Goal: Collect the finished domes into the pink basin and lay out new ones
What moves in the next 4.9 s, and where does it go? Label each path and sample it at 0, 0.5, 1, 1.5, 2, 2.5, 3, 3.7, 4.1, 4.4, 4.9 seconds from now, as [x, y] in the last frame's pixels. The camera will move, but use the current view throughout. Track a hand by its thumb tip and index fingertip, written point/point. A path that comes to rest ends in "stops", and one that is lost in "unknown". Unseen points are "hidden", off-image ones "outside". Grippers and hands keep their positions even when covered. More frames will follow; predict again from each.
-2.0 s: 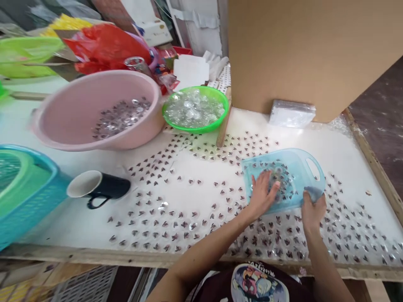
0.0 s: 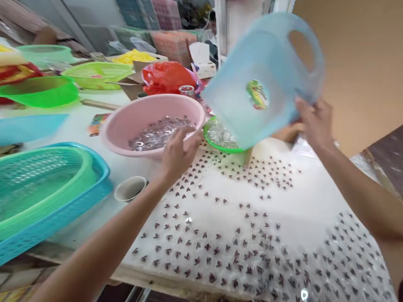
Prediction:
light blue plastic scoop: [262, 84] [300, 147] [315, 190] [286, 149] [292, 178] [337, 170] [351, 181] [349, 179] [315, 181] [309, 185] [310, 189]
left hand: [197, 138]/[196, 132] [236, 169]/[230, 158] [238, 191]/[237, 179] [234, 171]/[231, 163] [226, 201]/[221, 184] [245, 180]/[242, 167] [250, 209]/[248, 183] [249, 215]/[245, 184] [275, 218]/[268, 186] [292, 212]/[280, 187] [309, 189]/[305, 179]
right hand: [294, 100]/[293, 99] [322, 163]/[315, 154] [354, 206]/[350, 192] [310, 163]/[306, 154] [325, 189]/[320, 179] [374, 191]/[375, 194] [381, 190]/[390, 198] [379, 186]/[388, 193] [344, 186]/[349, 193] [338, 189]/[342, 196] [339, 192]/[339, 196]

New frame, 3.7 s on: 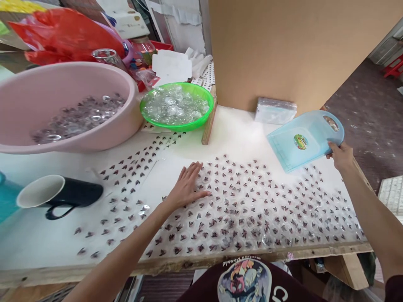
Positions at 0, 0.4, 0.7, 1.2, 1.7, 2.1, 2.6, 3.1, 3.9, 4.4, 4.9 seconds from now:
light blue plastic scoop: [303, 140] [274, 148] [268, 152] [270, 156] [273, 153] [267, 157] [264, 157] [258, 159] [259, 160] [254, 154] [250, 159]
left hand: [211, 192]/[203, 163] [237, 189]/[228, 160] [252, 180]/[240, 159] [265, 156]/[263, 147] [238, 161]/[235, 150] [220, 213]/[214, 181] [184, 224]/[159, 200] [234, 206]/[219, 180] [232, 166]/[232, 156] [226, 171]/[215, 158] [250, 167]/[243, 155]
right hand: [326, 142]/[332, 146] [297, 147]/[302, 152] [291, 151]/[295, 157] [293, 153]/[295, 157] [295, 152]/[298, 158] [287, 155]/[292, 157] [284, 154]/[288, 157] [281, 154]/[284, 158] [281, 156]/[283, 159] [275, 153]/[279, 160] [270, 158]/[274, 163]

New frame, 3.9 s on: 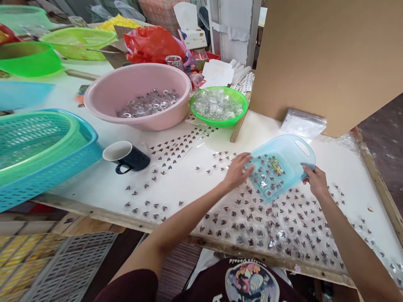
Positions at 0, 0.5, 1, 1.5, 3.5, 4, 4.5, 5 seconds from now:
light blue plastic scoop: [280, 166] [276, 159] [271, 162] [269, 163] [265, 163] [264, 165] [262, 166] [261, 166]
left hand: [254, 165]/[255, 156] [247, 169]/[239, 155] [271, 169]/[265, 157] [179, 178]/[166, 167] [189, 197]/[169, 183] [247, 194]/[238, 173] [236, 210]/[229, 176] [268, 182]/[259, 161]
right hand: [302, 166]/[304, 170] [298, 162]/[300, 169] [291, 165]/[294, 172] [290, 166]/[292, 170] [287, 166]/[288, 170] stops

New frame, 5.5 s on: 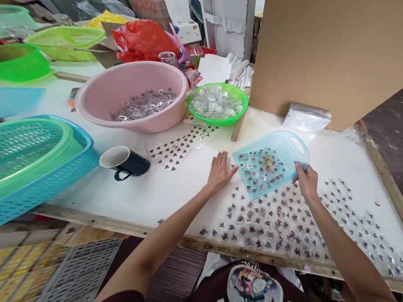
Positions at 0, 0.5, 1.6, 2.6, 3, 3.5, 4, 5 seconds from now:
light blue plastic scoop: [271, 163] [271, 164] [258, 128] [110, 48] [110, 43] [130, 19] outside [367, 183]
left hand: [237, 166]/[227, 152] [255, 169]/[248, 158] [195, 158]/[195, 147] [205, 157]/[205, 148] [205, 157]/[205, 149] [204, 156]/[204, 149] [213, 156]/[209, 149] [238, 220]/[246, 189]
right hand: [296, 164]/[297, 171] [295, 166]/[296, 173] [284, 128]/[289, 132] [116, 43]/[128, 45] [126, 40]/[130, 36] [162, 28]/[173, 34] outside outside

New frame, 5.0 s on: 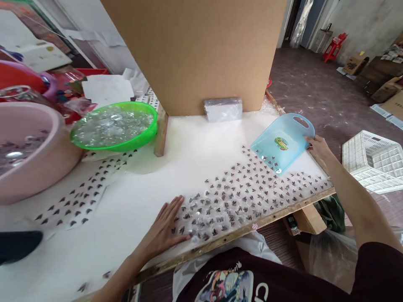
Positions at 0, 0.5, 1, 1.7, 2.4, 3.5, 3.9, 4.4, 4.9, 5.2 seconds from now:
light blue plastic scoop: [283, 143] [260, 148] [247, 155] [268, 141] [242, 140] [235, 129] [227, 136] [221, 145] [243, 142] [264, 143]
left hand: [188, 232]/[183, 199] [224, 203]/[213, 177] [241, 179]/[232, 162] [215, 182]/[202, 156] [218, 181]/[209, 152] [202, 177]/[181, 154] [215, 158]/[200, 140] [225, 150]/[217, 138] [196, 139]/[195, 135] [200, 154]/[199, 149]
right hand: [302, 138]/[307, 140] [279, 141]/[283, 144] [266, 148]/[270, 151] [287, 140]/[289, 141] [258, 133]/[261, 136] [251, 123]/[255, 126] [242, 128]/[246, 131] [237, 137]/[242, 139] [261, 137]/[262, 138] [282, 141]/[285, 141]

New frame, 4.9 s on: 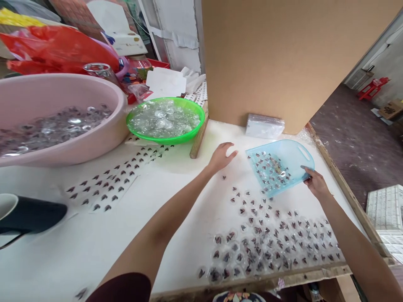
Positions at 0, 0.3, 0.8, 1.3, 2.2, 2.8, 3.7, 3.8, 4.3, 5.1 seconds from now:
light blue plastic scoop: [280, 165] [300, 172] [286, 185] [275, 187] [219, 153] [41, 60] outside outside [238, 156] [399, 206]
left hand: [236, 150]/[235, 145] [234, 166]/[232, 159] [248, 218]/[239, 187] [270, 199]/[264, 181] [148, 183]/[159, 178] [189, 188]/[182, 173] [191, 188]/[188, 177] [192, 188]/[188, 177] [205, 194]/[199, 177] [226, 205]/[223, 185]
right hand: [304, 167]/[302, 167] [325, 178]/[326, 178] [313, 188]/[313, 190] [301, 191]/[300, 192] [248, 148]/[253, 149] [71, 45]/[80, 54] outside/[43, 40] [48, 8]/[89, 43] [260, 171]/[262, 165] outside

